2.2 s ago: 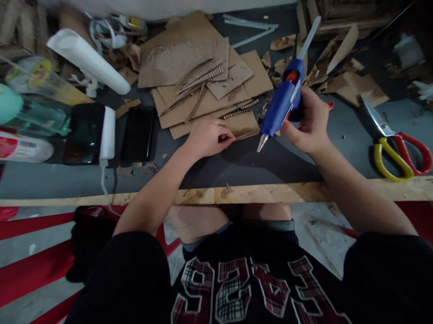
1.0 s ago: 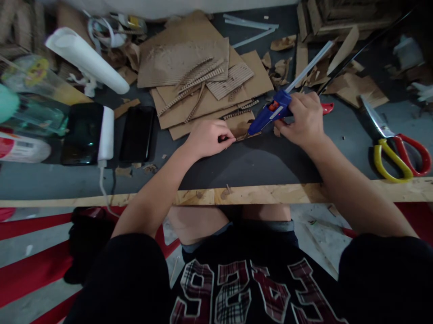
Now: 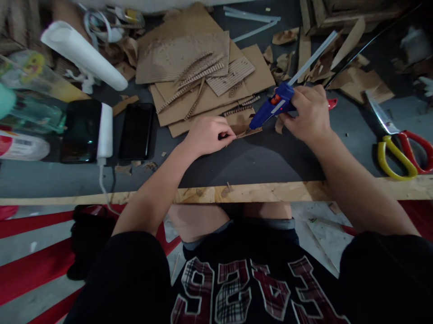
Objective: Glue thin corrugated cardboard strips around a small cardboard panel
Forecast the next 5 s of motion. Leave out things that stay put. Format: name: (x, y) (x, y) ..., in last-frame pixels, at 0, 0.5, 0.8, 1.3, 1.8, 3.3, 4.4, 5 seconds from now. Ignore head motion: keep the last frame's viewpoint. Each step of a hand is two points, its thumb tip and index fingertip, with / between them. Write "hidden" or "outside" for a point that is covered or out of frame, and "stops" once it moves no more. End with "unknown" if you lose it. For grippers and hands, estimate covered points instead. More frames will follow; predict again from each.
blue hot glue gun: (273, 105) (282, 104) (309, 75) (303, 79) stops
right hand: (278, 112)/(274, 98) (286, 109)/(285, 84) (307, 88)/(340, 45) (258, 129)/(252, 127) (261, 124)/(257, 126) (263, 126)/(259, 128) (263, 130)/(260, 133) (264, 130)/(261, 133)

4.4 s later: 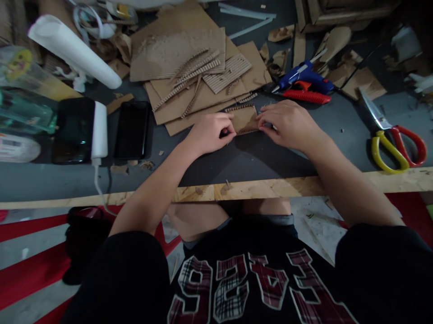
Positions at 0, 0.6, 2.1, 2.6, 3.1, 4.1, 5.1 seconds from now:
left hand: (232, 133)/(230, 137) (233, 133)/(230, 137) (237, 135)/(243, 133) (238, 135)/(243, 133) (238, 134)/(244, 133) (240, 139)/(246, 130) (237, 136)/(237, 132)

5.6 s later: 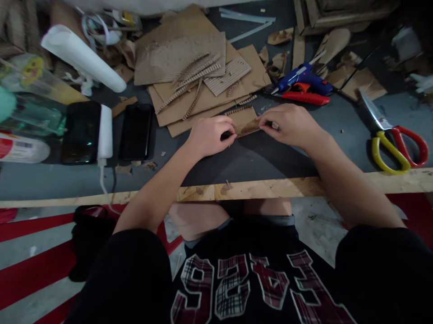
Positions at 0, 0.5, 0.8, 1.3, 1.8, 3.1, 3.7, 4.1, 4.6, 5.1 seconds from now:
short corrugated cardboard edge strip: (248, 132) (249, 132) (249, 132) (251, 132) (250, 132) (259, 135) hidden hidden hidden hidden
thin corrugated cardboard strip: (194, 99) (194, 99) (194, 99) (194, 99) (194, 99) (194, 99) (203, 97) (234, 86) (244, 118) (243, 110)
left hand: (234, 135)/(233, 137) (233, 136)/(233, 139) (233, 135)/(232, 138) (236, 139)/(240, 123) (236, 141)/(240, 127) (231, 135)/(239, 103) (201, 102)/(200, 107) (234, 105)/(228, 115) (232, 117)/(225, 117) (231, 117)/(232, 111)
right hand: (262, 126)/(260, 129) (263, 126)/(260, 128) (263, 126)/(258, 129) (267, 120)/(259, 124) (266, 125)/(260, 128) (256, 145)/(254, 124) (252, 138)/(246, 122) (254, 124)/(249, 117) (246, 126)/(246, 108) (259, 111)/(255, 108)

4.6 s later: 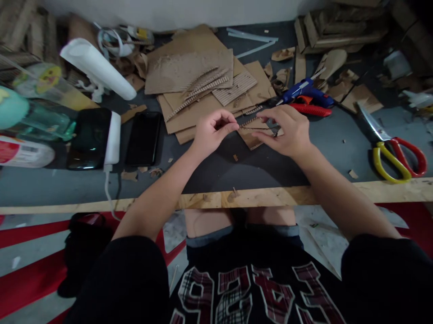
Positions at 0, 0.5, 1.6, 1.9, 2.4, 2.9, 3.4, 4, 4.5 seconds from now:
thin corrugated cardboard strip: (254, 128) (251, 120) (242, 102) (242, 102) (242, 102) (247, 101) (213, 78) stops
long thin corrugated cardboard strip: (208, 87) (208, 87) (219, 98) (245, 124) (244, 113) (245, 116) (242, 136) (247, 124) (250, 123)
left hand: (243, 126)/(234, 126) (239, 126)/(239, 121) (212, 108)/(209, 112) (238, 129)/(234, 130) (226, 108)/(230, 106) (244, 98)/(241, 96) (242, 133)/(243, 128) (239, 127)/(240, 118) (239, 126)/(238, 126)
right hand: (254, 135)/(254, 118) (266, 121)/(262, 118) (263, 123)/(258, 108) (259, 126)/(254, 112) (269, 114)/(263, 111) (273, 112)/(268, 113) (260, 133)/(255, 133) (263, 127)/(261, 126) (264, 124)/(261, 123)

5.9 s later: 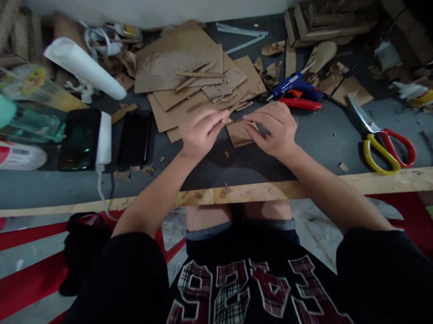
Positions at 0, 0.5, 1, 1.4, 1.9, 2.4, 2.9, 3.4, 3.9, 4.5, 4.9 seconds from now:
long thin corrugated cardboard strip: (235, 110) (238, 103) (232, 105) (230, 102) (231, 103) stops
left hand: (226, 120)/(230, 111) (233, 128)/(237, 120) (234, 130)/(238, 123) stops
right hand: (244, 125)/(239, 119) (240, 128)/(236, 128) (239, 128)/(239, 131) stops

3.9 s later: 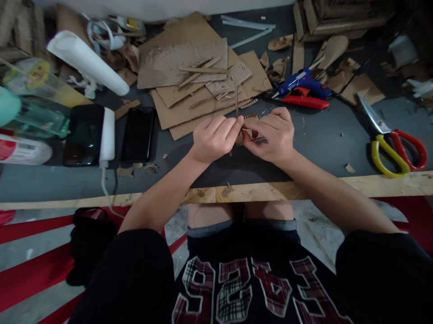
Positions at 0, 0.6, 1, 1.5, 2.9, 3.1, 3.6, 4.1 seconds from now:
long thin corrugated cardboard strip: (237, 101) (237, 101) (237, 101) (240, 102) (236, 101) (237, 105) (239, 102) (221, 109)

